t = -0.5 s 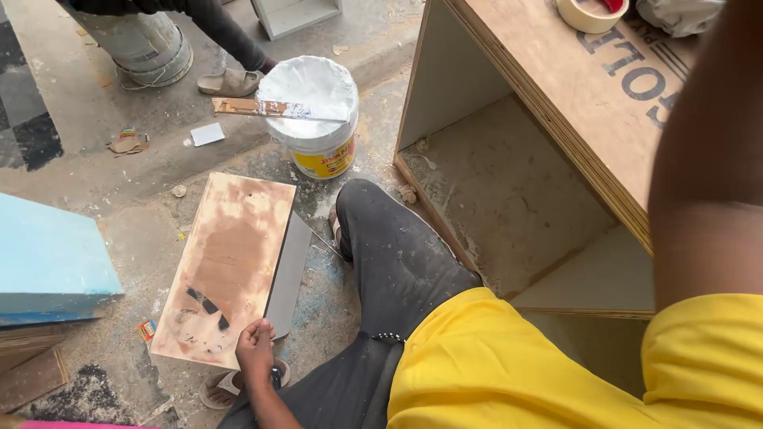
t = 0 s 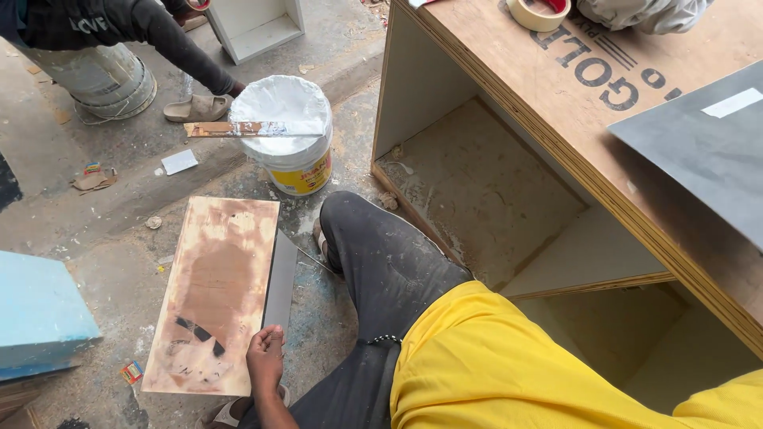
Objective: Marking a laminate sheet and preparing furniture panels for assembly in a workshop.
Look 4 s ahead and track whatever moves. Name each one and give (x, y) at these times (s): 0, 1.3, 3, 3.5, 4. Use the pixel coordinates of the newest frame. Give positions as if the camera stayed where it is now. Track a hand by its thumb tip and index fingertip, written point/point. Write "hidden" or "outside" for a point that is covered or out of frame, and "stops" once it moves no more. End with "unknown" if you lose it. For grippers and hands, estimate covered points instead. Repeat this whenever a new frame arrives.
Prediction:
white cloth rag: (644, 13) hidden (335, 421) outside (376, 412)
left hand: (279, 328)/(276, 328) (238, 343)/(225, 311) unknown

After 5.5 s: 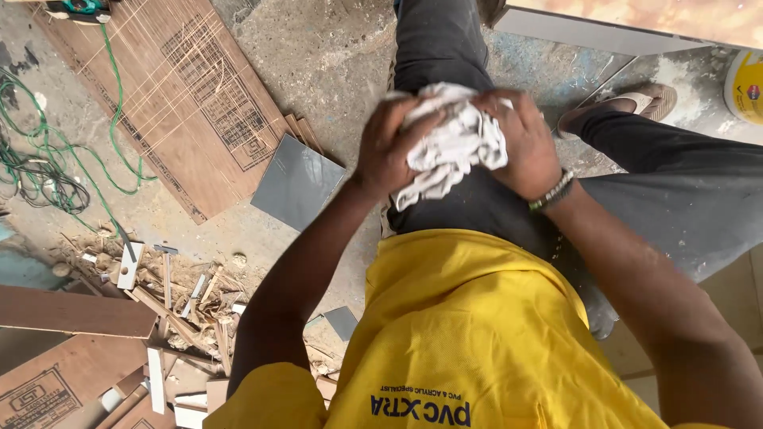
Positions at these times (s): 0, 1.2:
white cloth rag: (449, 141) (625, 105)
left hand: (454, 157)/(439, 108) (599, 105)/(578, 72)
right hand: (469, 153)/(479, 102) outside

